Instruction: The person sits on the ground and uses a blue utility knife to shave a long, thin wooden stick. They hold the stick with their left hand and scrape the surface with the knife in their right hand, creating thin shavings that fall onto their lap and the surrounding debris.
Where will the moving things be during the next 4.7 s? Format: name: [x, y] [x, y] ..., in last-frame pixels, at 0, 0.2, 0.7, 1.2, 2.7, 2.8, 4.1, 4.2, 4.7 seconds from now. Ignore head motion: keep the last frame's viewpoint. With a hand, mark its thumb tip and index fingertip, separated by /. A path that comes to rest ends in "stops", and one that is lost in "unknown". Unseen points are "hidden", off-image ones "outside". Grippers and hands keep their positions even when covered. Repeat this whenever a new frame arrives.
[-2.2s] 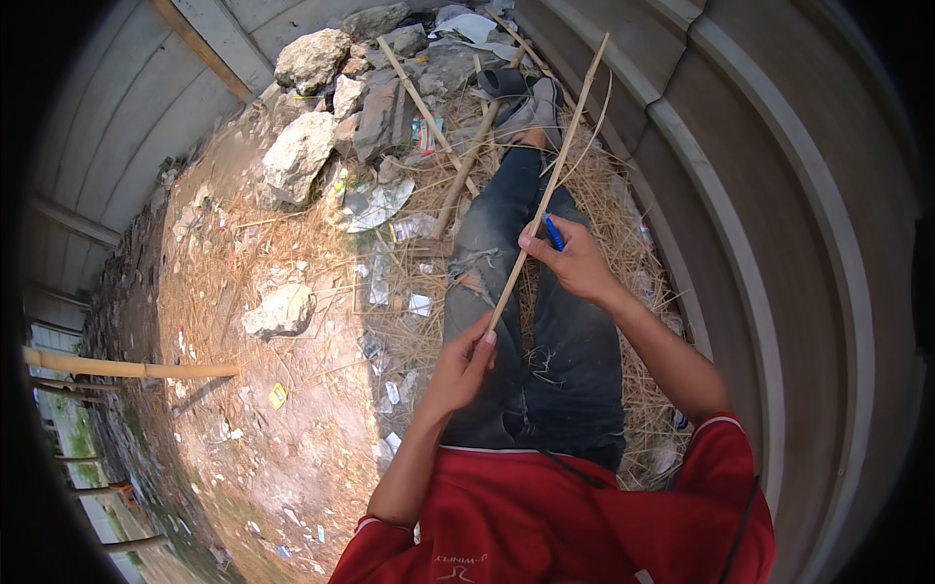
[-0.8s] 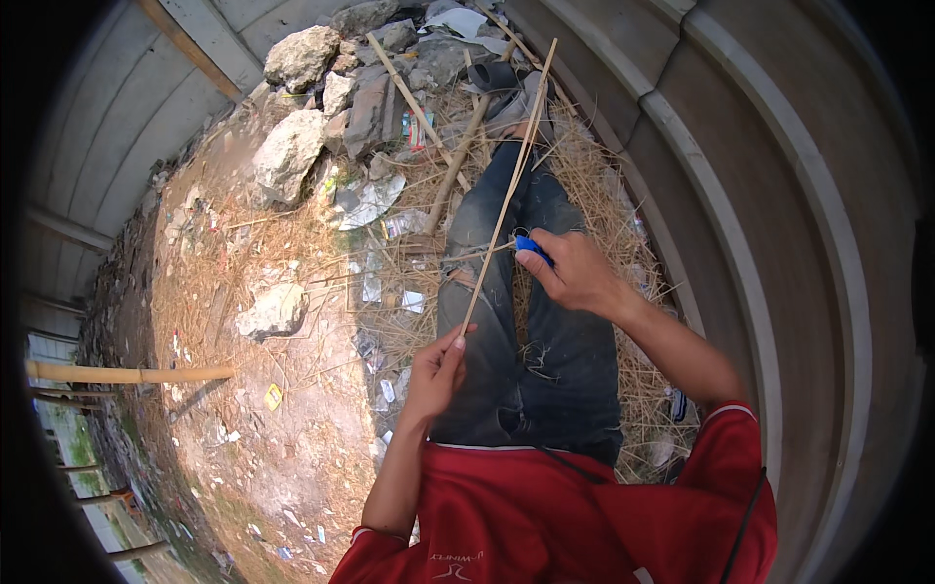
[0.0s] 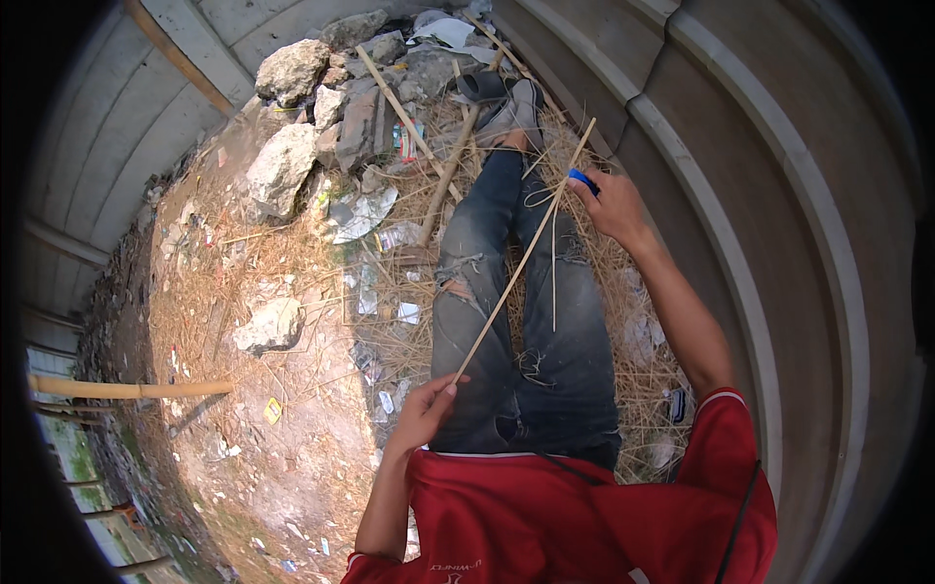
long thin wooden stick: [517, 273] [511, 278] [489, 252] [472, 248] [451, 250] [468, 250] [493, 265] stops
blue utility knife: [583, 181] [570, 201] [543, 261] [507, 292] [562, 253] [547, 270] [525, 238] [526, 245] [535, 235]
left hand: [456, 388]/[467, 382] [474, 371]/[470, 361] [481, 296]/[483, 281] [484, 291]/[483, 295] [471, 297]/[472, 305] [480, 297]/[481, 304] [480, 296]/[480, 295] [479, 298]/[478, 297] [476, 301]/[470, 293]
right hand: [570, 183]/[586, 189] [556, 202]/[570, 207] [518, 271]/[533, 276] [501, 304]/[515, 290] [535, 262]/[545, 254] [519, 283]/[526, 266] [512, 247]/[530, 245] [507, 260]/[527, 252] [504, 244]/[518, 243]

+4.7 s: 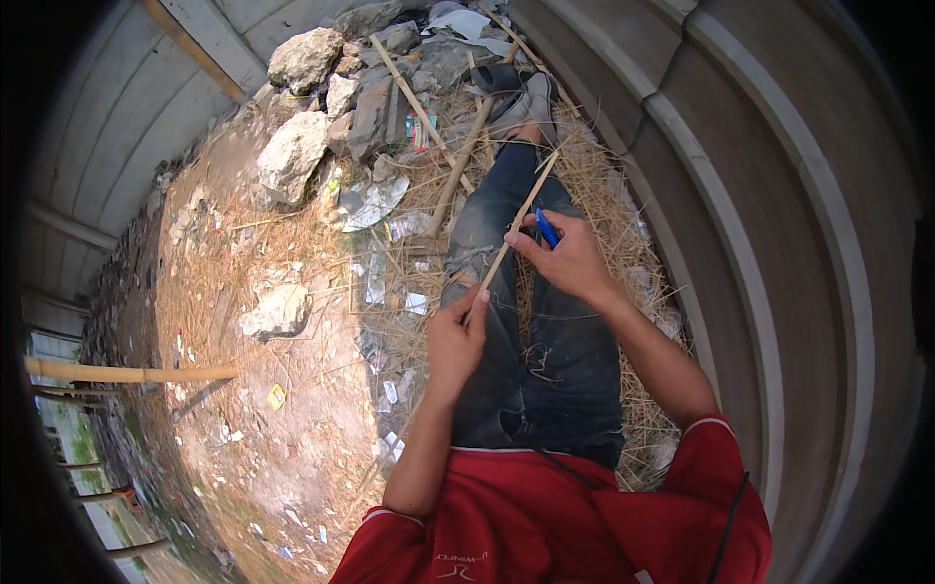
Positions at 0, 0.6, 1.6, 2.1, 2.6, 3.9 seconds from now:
long thin wooden stick: [500, 258] [497, 275] [503, 257] [494, 249] [523, 259] [503, 262]
blue utility knife: [546, 229] [551, 230] [598, 259] [649, 212] [581, 217] [521, 264]
left hand: [485, 293]/[479, 285] [485, 300]/[479, 289] [471, 287]/[494, 297] [473, 287]/[491, 294] [496, 318]/[501, 296] [482, 323]/[489, 312]
right hand: [515, 237]/[529, 236] [513, 243]/[526, 251] [630, 208]/[634, 230] [608, 208]/[622, 192] [536, 222]/[530, 219] [510, 271]/[532, 271]

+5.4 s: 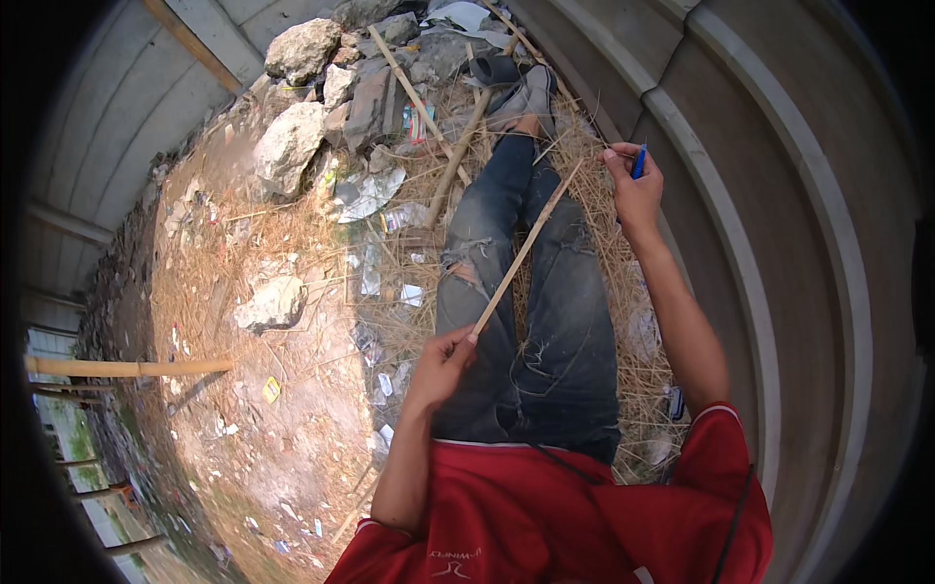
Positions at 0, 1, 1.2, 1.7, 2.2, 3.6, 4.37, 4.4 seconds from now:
long thin wooden stick: [505, 282] [567, 240] [581, 232] [538, 194] [516, 185] [481, 197] [543, 212] [537, 211]
blue utility knife: [640, 164] [677, 169] [699, 159] [567, 214] [519, 235] [482, 313] hidden hidden
left hand: [474, 337]/[484, 328] [462, 347]/[471, 345] [445, 353]/[450, 351] [471, 330]/[472, 318] [479, 326]/[483, 308] [450, 337]/[471, 335] [441, 400]/[458, 394] [439, 398]/[456, 393]
right hand: [604, 156]/[609, 151] [666, 127]/[654, 132] [698, 112]/[686, 112] [524, 209]/[524, 202] [508, 244]/[515, 248] [477, 311]/[488, 295] [614, 62]/[618, 77] [617, 60]/[621, 76]

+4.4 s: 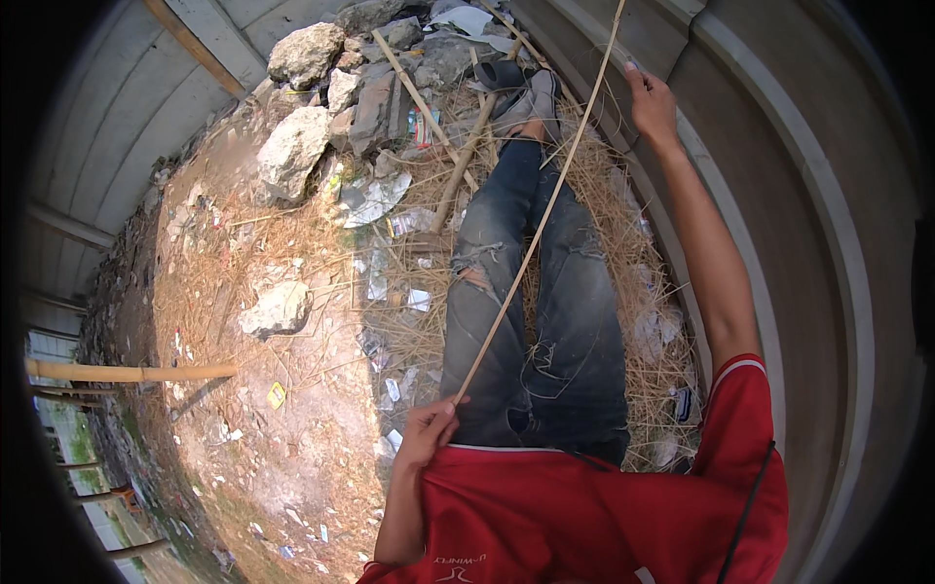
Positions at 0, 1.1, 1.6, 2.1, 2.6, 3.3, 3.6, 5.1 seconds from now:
long thin wooden stick: [546, 215] [539, 191] [545, 187] [535, 189] [544, 195] [484, 198] [449, 180] [466, 179]
blue utility knife: hidden [638, 47] [654, 60] [664, 59] [649, 68] [770, 80] [736, 80] [476, 274]
left hand: [450, 402]/[467, 397] [440, 381]/[441, 364] [436, 386]/[437, 370] [429, 393]/[429, 378] [421, 396]/[422, 383] [414, 390]/[415, 375] [438, 351]/[434, 334] [463, 322]/[463, 302]
right hand: [625, 65]/[628, 80] [610, 36]/[614, 63] [631, 36]/[627, 47] [640, 38]/[638, 53] [617, 58]/[623, 80] [768, 60]/[751, 57] [723, 66]/[722, 69] [473, 272]/[488, 254]

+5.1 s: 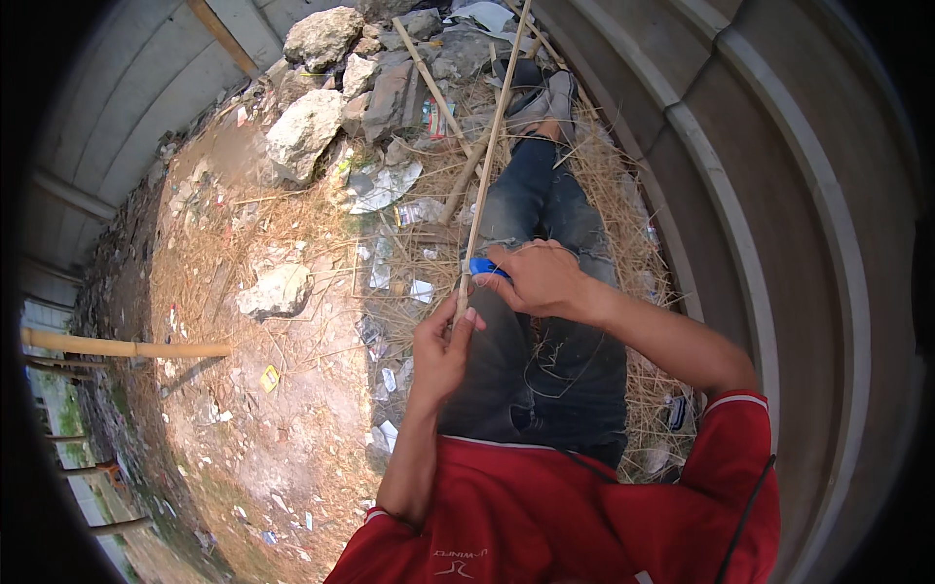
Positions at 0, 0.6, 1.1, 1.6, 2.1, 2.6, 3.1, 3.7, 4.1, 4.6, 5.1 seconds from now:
long thin wooden stick: [486, 172] [516, 185] [538, 191] [528, 186] [522, 187] [500, 189] [504, 200] [579, 210] [552, 202] [541, 180] [555, 170]
blue utility knife: [489, 269] [524, 216] [564, 207] [534, 237] [531, 232] [623, 137] [504, 304] [635, 100] [680, 104] [642, 175] [585, 268]
left hand: [473, 316]/[474, 296] [478, 354]/[484, 331] [484, 361]/[487, 337] [485, 356]/[486, 330] [482, 357]/[482, 334] [464, 370]/[472, 349] [468, 326]/[490, 325] [475, 386]/[495, 392] [467, 365]/[490, 374] [490, 328]/[500, 327] [556, 279]/[539, 266]
right hand: [487, 266]/[502, 249] [526, 215]/[543, 217] [557, 214]/[574, 220] [526, 248]/[543, 241] [532, 221]/[553, 219] [615, 139]/[619, 156] [498, 317]/[515, 298] [627, 103]/[631, 123] [674, 103]/[677, 125] [645, 234]/[662, 236] [581, 280]/[598, 273]

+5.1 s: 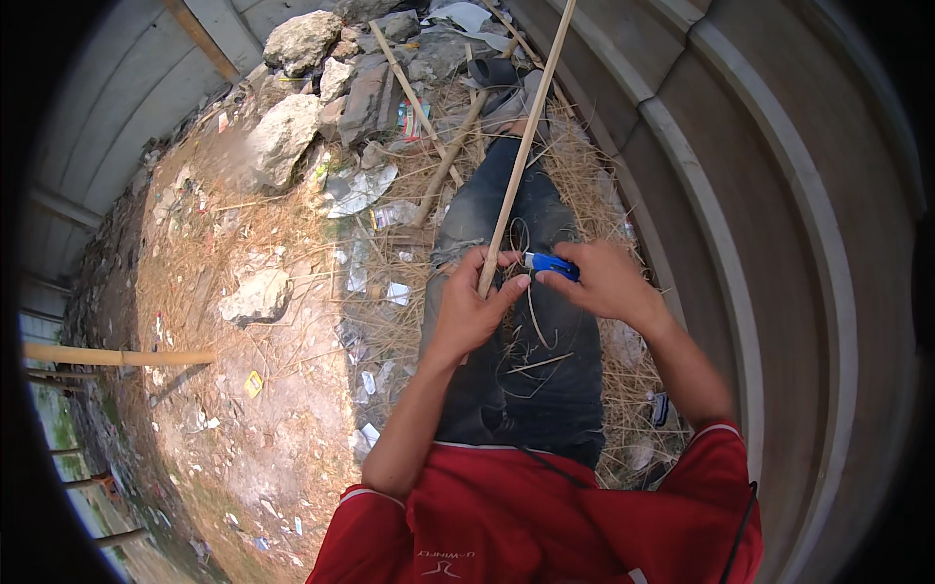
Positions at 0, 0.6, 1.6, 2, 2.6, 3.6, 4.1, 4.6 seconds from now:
long thin wooden stick: [519, 168] [513, 166] [529, 175] [543, 177] [521, 178] [504, 185] [486, 197] [515, 211]
blue utility knife: [552, 266] [592, 242] [629, 233] [563, 293] [723, 198] [502, 276] [499, 292] [548, 184]
left hand: [522, 278]/[505, 265] [495, 280]/[486, 270] [508, 300]/[499, 285] [520, 306]/[508, 284] [473, 275]/[489, 292] [466, 280]/[490, 270] [454, 289]/[484, 280] [462, 322]/[490, 309]
right hand: [547, 278]/[566, 271] [569, 267]/[582, 248] [587, 235]/[590, 237] [529, 309]/[528, 301] [688, 183]/[689, 183] [495, 283]/[513, 272] [491, 298]/[509, 288] [535, 200]/[549, 208]

